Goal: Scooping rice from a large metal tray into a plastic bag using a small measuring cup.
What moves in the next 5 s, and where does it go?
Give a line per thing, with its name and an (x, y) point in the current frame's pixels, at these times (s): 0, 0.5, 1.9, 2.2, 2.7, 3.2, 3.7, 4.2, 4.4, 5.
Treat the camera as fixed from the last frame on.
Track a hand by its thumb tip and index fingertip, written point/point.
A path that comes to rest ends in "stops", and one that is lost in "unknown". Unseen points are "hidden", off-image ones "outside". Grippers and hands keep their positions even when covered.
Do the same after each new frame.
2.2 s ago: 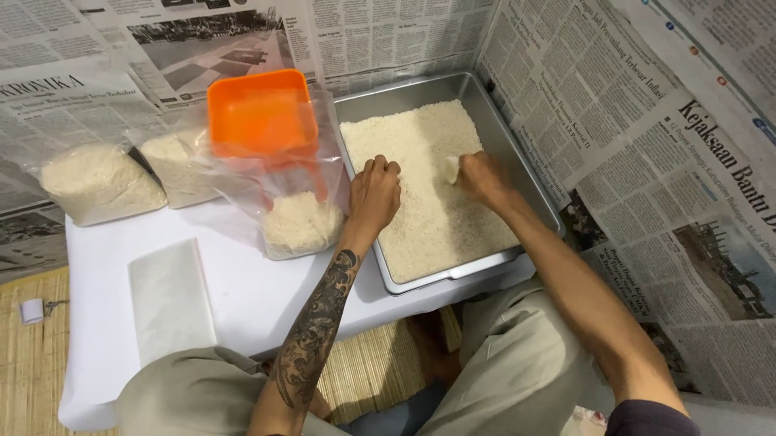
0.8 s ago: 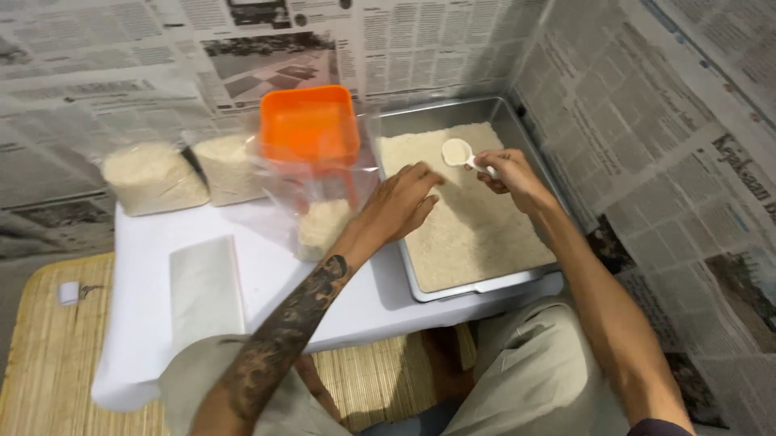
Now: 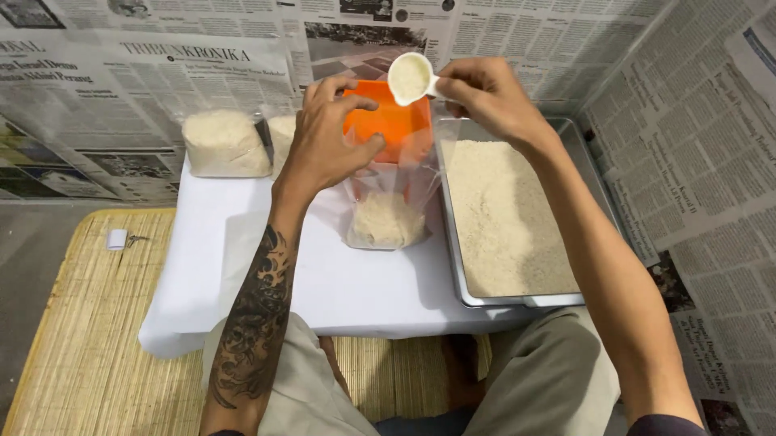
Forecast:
small white measuring scoop: (412, 78) (399, 99) (553, 197) (533, 201) (534, 205) (513, 207) (527, 198) (529, 165) (526, 133) (411, 88)
left hand: (378, 140)/(371, 112) (379, 143)/(369, 102) (494, 199)/(505, 187) (485, 204)/(495, 194) (484, 207)/(495, 196) (482, 208)/(492, 198) (482, 209)/(493, 198) (492, 199)/(501, 187) (488, 162)/(487, 147) (392, 142)/(384, 140)
right hand: (442, 88)/(431, 93) (432, 106)/(426, 99) (560, 208)/(561, 209) (544, 219)/(542, 215) (542, 217)/(540, 221) (526, 213)/(521, 222) (541, 206)/(536, 212) (548, 177)/(537, 184) (548, 149)/(533, 155) (442, 93)/(432, 97)

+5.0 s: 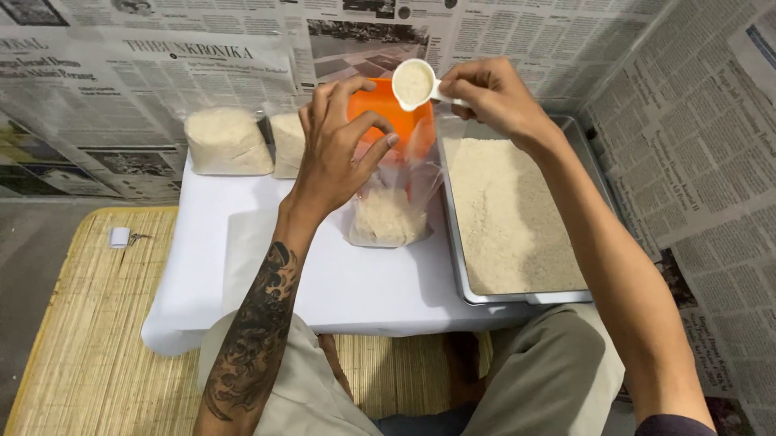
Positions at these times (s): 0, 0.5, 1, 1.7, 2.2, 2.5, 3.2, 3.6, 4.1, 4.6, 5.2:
small white measuring scoop: (416, 84) (405, 105) (477, 62) (493, 191) (537, 190) stops
clear plastic bag partly filled with rice: (388, 205) (388, 203) (389, 203) (402, 199) (395, 201) (398, 210) (395, 210) (373, 188) (379, 194) (383, 191) (418, 175)
left hand: (395, 139)/(387, 137) (395, 133)/(383, 138) (386, 133)/(381, 130) (360, 126)/(344, 89) (360, 177)/(355, 168) (344, 201)/(343, 201) (357, 191)/(361, 192) (376, 133)/(378, 146) (378, 115)/(373, 144) (373, 118)/(379, 143) (326, 131)/(338, 151)
right hand: (446, 89)/(435, 94) (436, 108)/(432, 105) (503, 87)/(501, 73) (493, 195)/(496, 170) (440, 170)/(439, 166) (452, 192)/(451, 192) (448, 180)/(447, 178) (432, 197)/(428, 172) (398, 248)/(388, 192) (414, 217)/(404, 185) (439, 131)/(423, 140)

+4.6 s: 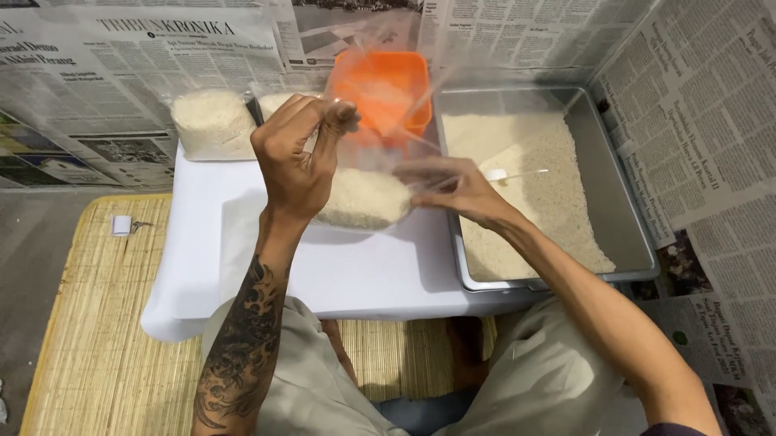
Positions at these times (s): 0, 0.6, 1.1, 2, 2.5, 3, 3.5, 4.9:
clear plastic bag partly filled with rice: (366, 180) (404, 161) (417, 162) (405, 170) (353, 179) (357, 190) (378, 187) (378, 188)
left hand: (352, 98)/(362, 126) (307, 112)/(322, 134) (401, 227)/(399, 171) (344, 123)/(346, 137) (344, 101)/(356, 113) (351, 113)/(359, 122) (344, 155)/(315, 182) (336, 104)/(336, 104)
right hand: (408, 203)/(398, 168) (431, 110)/(414, 120) (456, 99)/(434, 111) (468, 109)/(445, 121) (386, 216)/(384, 163) (400, 228)/(385, 178) (419, 161)/(417, 162) (442, 114)/(444, 116)

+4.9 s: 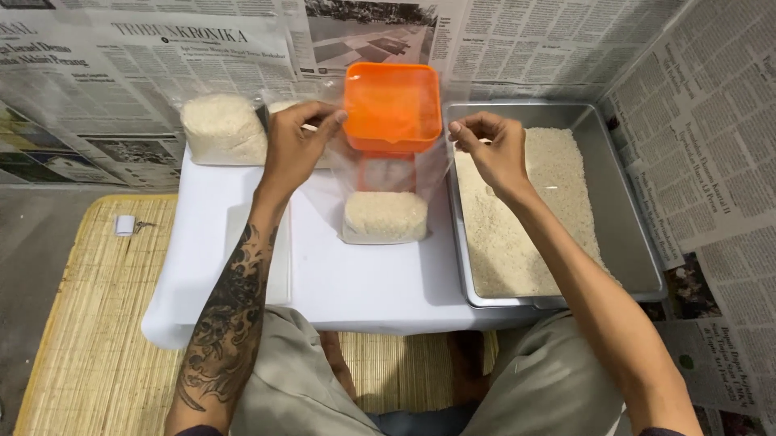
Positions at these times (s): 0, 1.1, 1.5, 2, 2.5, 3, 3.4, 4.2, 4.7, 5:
small white measuring scoop: (549, 188) (553, 172) (558, 148) (531, 179) (541, 188) (550, 183) (537, 174) (526, 159) (519, 125) (520, 98)
clear plastic bag partly filled with rice: (384, 199) (427, 193) (427, 193) (427, 193) (427, 193) (427, 193) (427, 193) (427, 193) (384, 205) (377, 206)
left hand: (345, 114)/(345, 115) (498, 170)/(491, 166) (500, 167)/(495, 175) (497, 166)/(493, 177) (494, 175)/(490, 183) (492, 181)/(489, 186) (493, 183)/(489, 188) (478, 113)/(490, 101) (372, 88)/(373, 79) (369, 88)/(354, 127)
right hand: (450, 126)/(452, 129) (569, 190)/(565, 189) (572, 173)/(567, 160) (559, 198)/(544, 186) (564, 198)/(561, 202) (565, 198)/(567, 197) (558, 184)/(553, 191) (545, 168)/(542, 178) (546, 138)/(528, 144) (552, 110)/(532, 121)

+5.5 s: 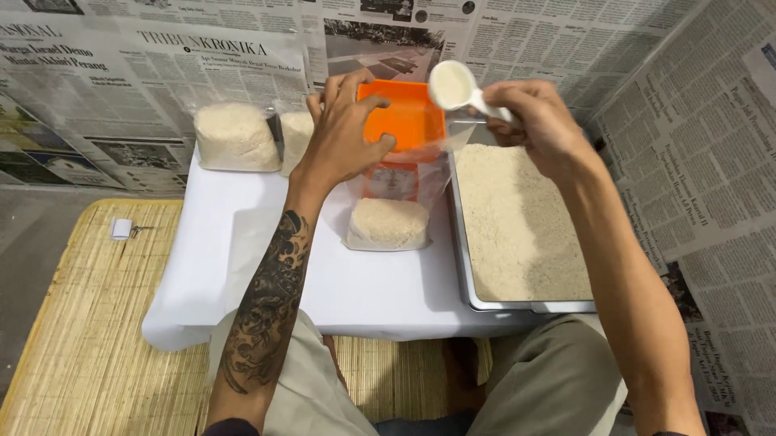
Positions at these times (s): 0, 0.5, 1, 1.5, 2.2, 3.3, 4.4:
small white measuring scoop: (453, 86) (408, 100) (408, 106) (446, 75) (523, 203) (522, 211) (530, 179)
left hand: (388, 140)/(386, 105) (391, 146)/(382, 91) (392, 142)/(381, 89) (395, 120)/(384, 84) (519, 205)/(518, 196) (501, 190)/(496, 194) (504, 209)/(504, 202)
right hand: (488, 94)/(479, 114) (442, 105)/(436, 111) (438, 110)/(447, 120) (479, 96)/(473, 87) (537, 210)/(536, 213) (538, 215)/(536, 224) (548, 189)/(545, 200)

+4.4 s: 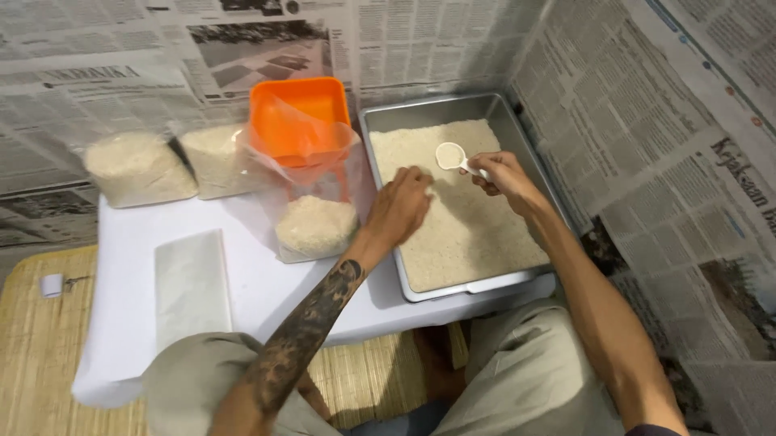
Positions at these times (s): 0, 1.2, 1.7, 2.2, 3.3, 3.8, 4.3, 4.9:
small white measuring scoop: (451, 156) (303, 122) (299, 124) (336, 86) (461, 185) (447, 180) (448, 176) (447, 170)
left hand: (429, 193)/(429, 185) (271, 173)/(271, 172) (266, 171)/(269, 171) (277, 160)/(271, 156) (420, 179)/(421, 175) (420, 181)/(421, 176) (419, 181)/(421, 176) (422, 188)/(424, 175)
right hand: (470, 164)/(470, 175) (338, 128)/(338, 128) (328, 124)/(343, 134) (370, 102)/(363, 93) (475, 185)/(474, 187) (468, 178)/(464, 182) stops

